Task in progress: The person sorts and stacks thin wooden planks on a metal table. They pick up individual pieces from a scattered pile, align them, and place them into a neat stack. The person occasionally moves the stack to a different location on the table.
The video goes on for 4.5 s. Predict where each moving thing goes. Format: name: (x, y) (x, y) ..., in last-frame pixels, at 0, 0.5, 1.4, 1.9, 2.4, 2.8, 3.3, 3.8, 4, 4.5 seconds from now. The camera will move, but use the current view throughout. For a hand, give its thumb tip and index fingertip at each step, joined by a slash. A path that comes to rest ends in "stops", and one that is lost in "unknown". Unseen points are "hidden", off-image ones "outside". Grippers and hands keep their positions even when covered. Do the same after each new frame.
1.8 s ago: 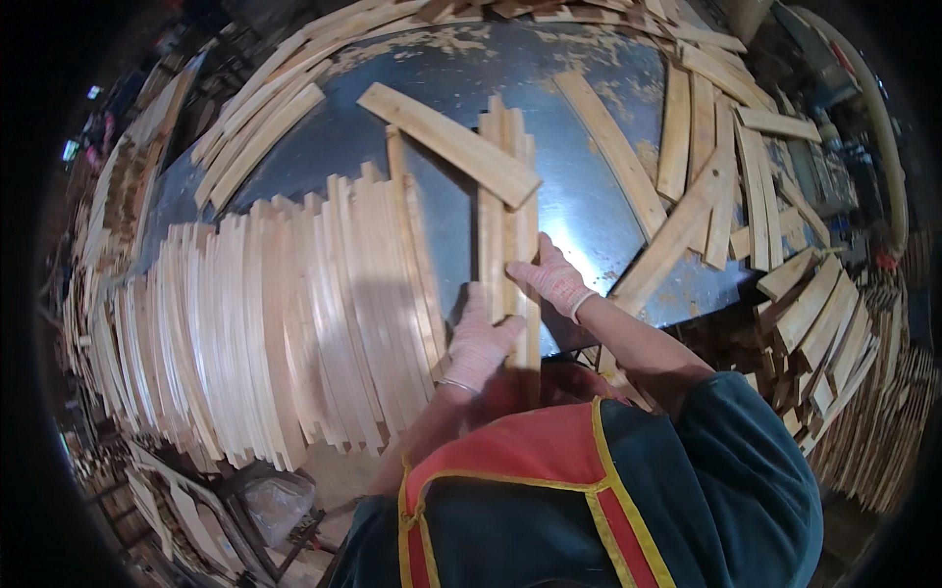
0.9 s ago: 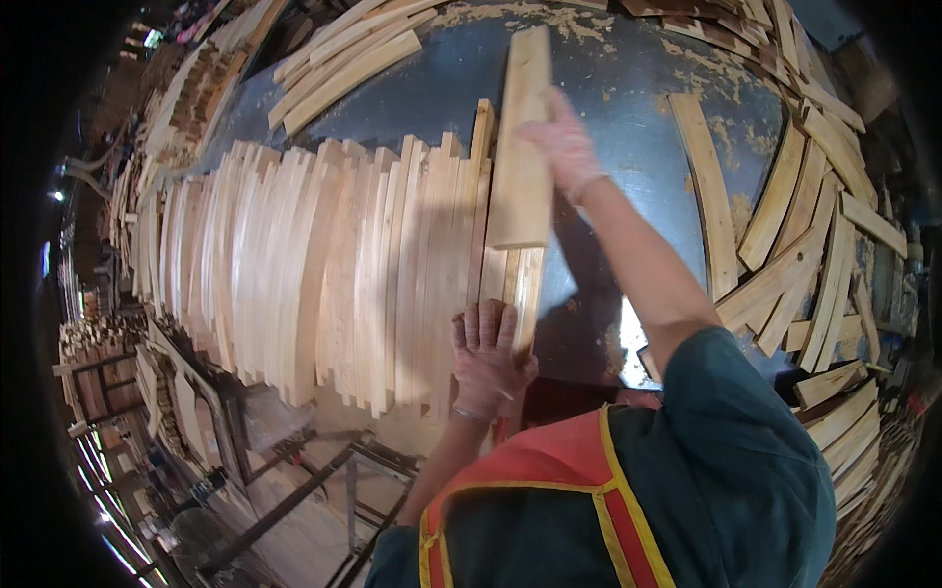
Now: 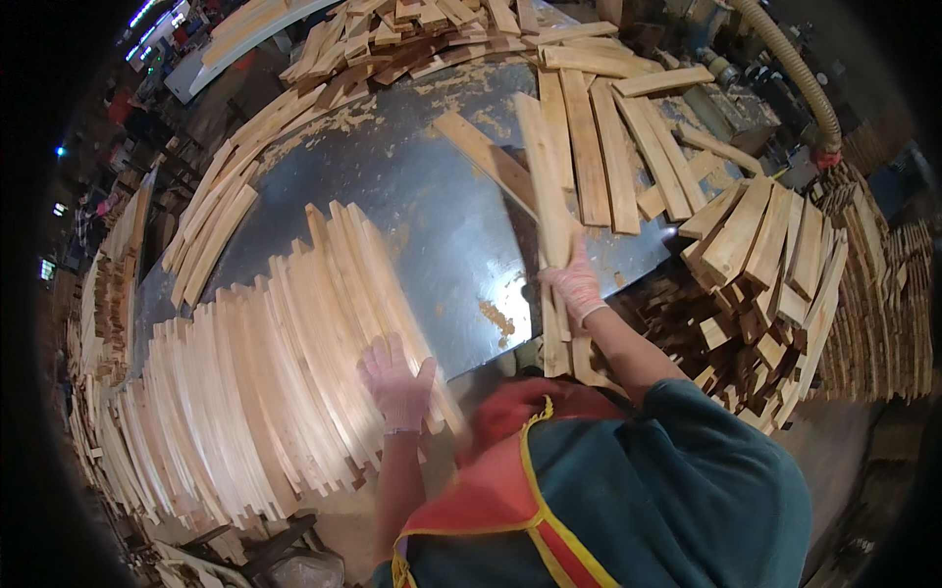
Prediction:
pale wooden plank: (546, 191) (464, 264) (403, 280) hidden hidden hidden hidden hidden hidden hidden
long plank with dark knot: (555, 287) (427, 288) (367, 286) (374, 267) (835, 205) (803, 241) hidden hidden hidden hidden
curved wooden plank: (489, 159) (489, 159) (497, 170) (429, 298) (427, 301) hidden hidden hidden hidden hidden
bunch of three planks: (586, 147) (586, 147) (586, 147) (586, 147) (586, 147) (586, 147) (575, 151) (521, 209) (518, 227) (450, 321)
left hand: (426, 363)/(389, 335) (424, 341)/(430, 329) (392, 349)/(388, 327) (404, 353)/(393, 316) (465, 326)/(443, 292) (495, 280)/(474, 255) (555, 187)/(520, 169) (543, 285)/(525, 283) (532, 317)/(511, 312) (471, 457)/(460, 453)
right hand: (542, 274)/(573, 235) (478, 311)/(469, 296) (526, 232)/(533, 203) (448, 348)/(429, 337) (821, 268)/(824, 262) (709, 185)/(715, 168) (587, 155)/(603, 151) (540, 215)/(539, 203) (524, 237)/(530, 225) (453, 324)/(454, 299)

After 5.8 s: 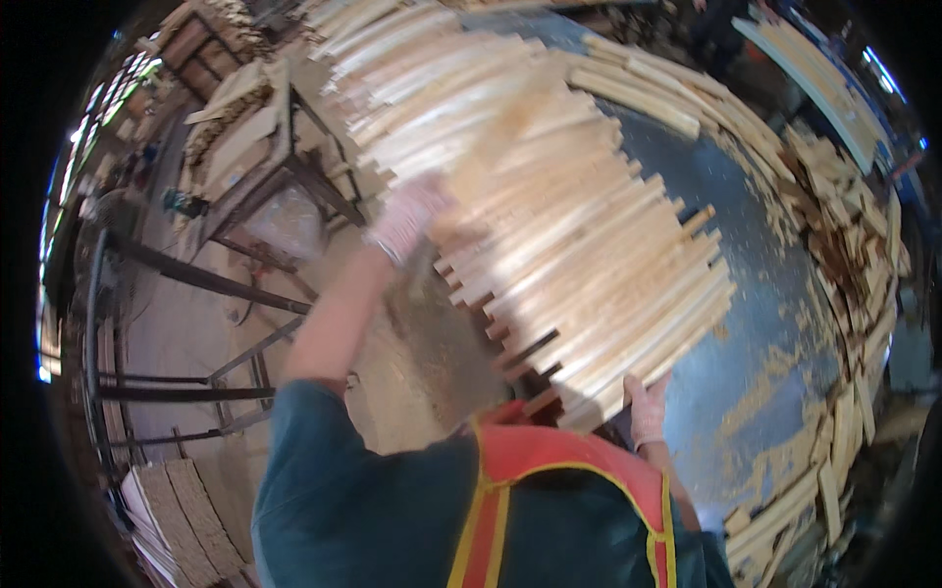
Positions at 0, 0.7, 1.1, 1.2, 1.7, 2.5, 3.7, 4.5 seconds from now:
large bundle of wooden slats: (626, 316) (638, 330) (653, 339) (652, 337) (731, 319) (667, 349) (645, 275) (577, 245)
left hand: (456, 192)/(449, 174) (523, 361)/(533, 375) (631, 323)/(605, 309) (647, 324)/(615, 301) (727, 315)/(695, 253) (622, 296)/(641, 277) (639, 233)/(622, 199) (541, 240)/(548, 213)
right hand: (633, 380)/(666, 362) (652, 375)/(669, 374) (698, 378)/(704, 372) (693, 368)/(701, 365) (768, 361)/(770, 345) (678, 419)/(685, 402) (670, 316)/(670, 314) (662, 169)/(668, 169)

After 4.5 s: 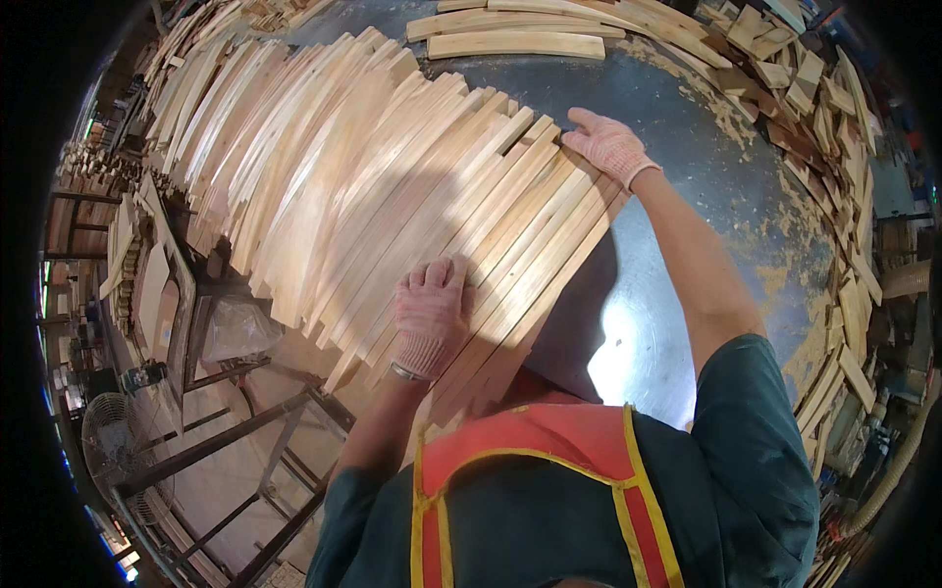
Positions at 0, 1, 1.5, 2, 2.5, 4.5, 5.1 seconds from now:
pair of wooden planks: (810, 417) (810, 417) (810, 417) (811, 398) (798, 370) (755, 309) (562, 249)
narrow wooden plank: hidden hidden (797, 438) (797, 438) (797, 438) (810, 414) (604, 265)
left hand: (468, 295)/(459, 261) (335, 212)/(314, 187) (308, 219)/(282, 198) (540, 290)/(522, 235) (699, 351)/(716, 312) (711, 357)/(708, 334) (546, 384)/(560, 337)
right hand: (566, 133)/(573, 123) (663, 361)/(669, 349) (710, 376)/(713, 363) (802, 413)/(809, 427) (778, 370)/(792, 380) (779, 415)/(789, 404) (558, 327)/(568, 312)

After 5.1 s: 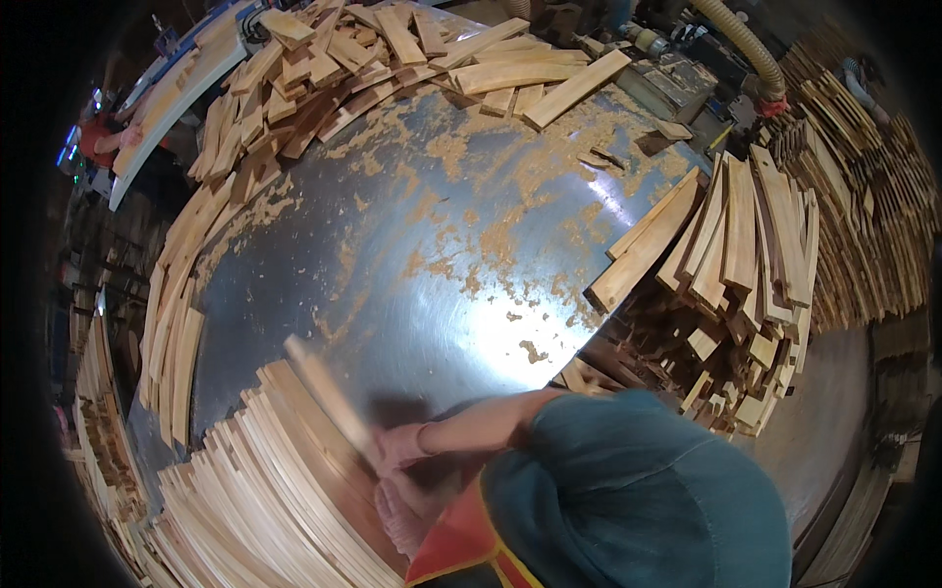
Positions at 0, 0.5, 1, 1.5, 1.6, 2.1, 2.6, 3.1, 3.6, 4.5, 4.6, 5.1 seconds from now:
wide smooth plank: (575, 90) (575, 90) (575, 90) (468, 126) (444, 129) (397, 199) (398, 209) (392, 336) (345, 451) hidden hidden hidden
knotty pine plank: (478, 46) (478, 46) (478, 46) (478, 46) (478, 46) (471, 60) (428, 133) (439, 236) stops
light wooden plank: hidden hidden hidden hidden hidden hidden (524, 157) (574, 266) (572, 263) (474, 258) (476, 253) (408, 347)
orange-grained plank: hidden hidden hidden hidden hidden hidden hidden (548, 205) (548, 205) (548, 205) (548, 205) (495, 228)
pair of long planks: hidden hidden hidden hidden hidden hidden hidden hidden (626, 167) (624, 170) (632, 171) (558, 189)
left hand: (430, 496)/(387, 474) (422, 407)/(385, 378) (414, 249)/(400, 217) (476, 139)/(474, 139) (458, 158)/(451, 158) (405, 263)/(395, 252) (403, 267)/(398, 261) (406, 407)/(401, 405) (389, 476)/(355, 463) (509, 352)/(477, 313) (501, 348)/(466, 314) (451, 422)/(422, 391)
right hand: (383, 469)/(385, 444) (630, 139)/(651, 132) (623, 109)/(628, 116) (496, 99)/(493, 99) (495, 70)/(497, 67) (450, 47)/(454, 41) (481, 117)/(504, 119) (561, 194)/(570, 180) (557, 256)/(587, 227) (604, 192)/(630, 192) (601, 200)/(626, 192) (570, 302)/(578, 251)

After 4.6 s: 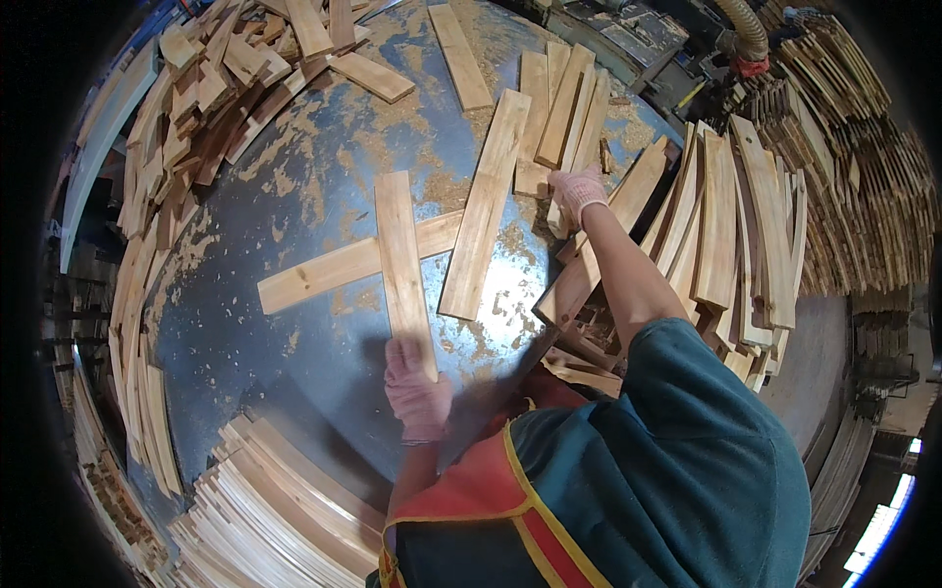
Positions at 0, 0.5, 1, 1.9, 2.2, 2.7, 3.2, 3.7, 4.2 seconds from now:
light wooden plank: (403, 272) (346, 393) (324, 474) hidden hidden hidden hidden hidden hidden
orange-grained plank: (484, 203) (420, 241) (428, 324) (788, 281) hidden hidden hidden hidden hidden
pair of long planks: (581, 147) (487, 189) (488, 218) (488, 218) (488, 218) (479, 184) (396, 293) (317, 454) (310, 455)
left hand: (444, 373)/(401, 342) (403, 460)/(371, 431) (398, 517)/(353, 509) (359, 495)/(316, 482) (353, 490)/(319, 482) (354, 494)/(324, 481) (351, 491)/(321, 484) (337, 465)/(304, 459) (343, 486)/(303, 478)
right hand: (545, 185)/(575, 170) (513, 317)/(517, 258) (485, 395)/(458, 371) (796, 243)/(807, 217) (542, 233)/(570, 191) (457, 230)/(498, 189) (410, 352)/(423, 291) (375, 376)/(368, 365) (545, 123)/(574, 114)

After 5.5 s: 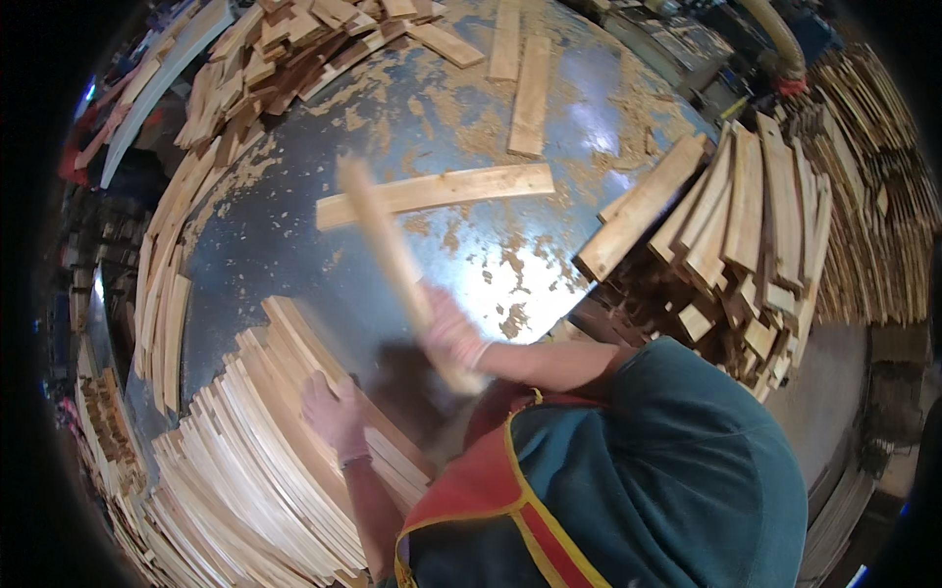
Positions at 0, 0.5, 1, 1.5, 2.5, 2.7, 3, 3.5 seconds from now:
overlapping wooden planks: (405, 272) (341, 356) hidden hidden hidden hidden hidden hidden
bark-streaked plank: (621, 201) (625, 191) (629, 182) (396, 257) (270, 446) (253, 426) (273, 317) outside
long tan plank: (643, 209) (643, 209) (633, 199) (440, 282) (362, 377) (365, 366) (353, 357) hidden
flat wooden plank: (530, 96) (530, 96) (530, 96) (530, 96) (530, 96) (530, 96) (530, 96) (539, 68)
left hand: (349, 379)/(313, 367) (358, 372)/(318, 353) (353, 380)/(319, 361) (446, 324)/(427, 297) (302, 492)/(283, 476) (296, 477)/(273, 462) (329, 402)/(308, 384) (282, 63)/(260, 67)
right hand: (426, 327)/(424, 284) (557, 180)/(573, 176) (638, 168)/(662, 165) (442, 270)/(429, 251) (357, 363)/(357, 325) (364, 365)/(360, 332) (399, 319)/(391, 290) (503, 130)/(525, 105)

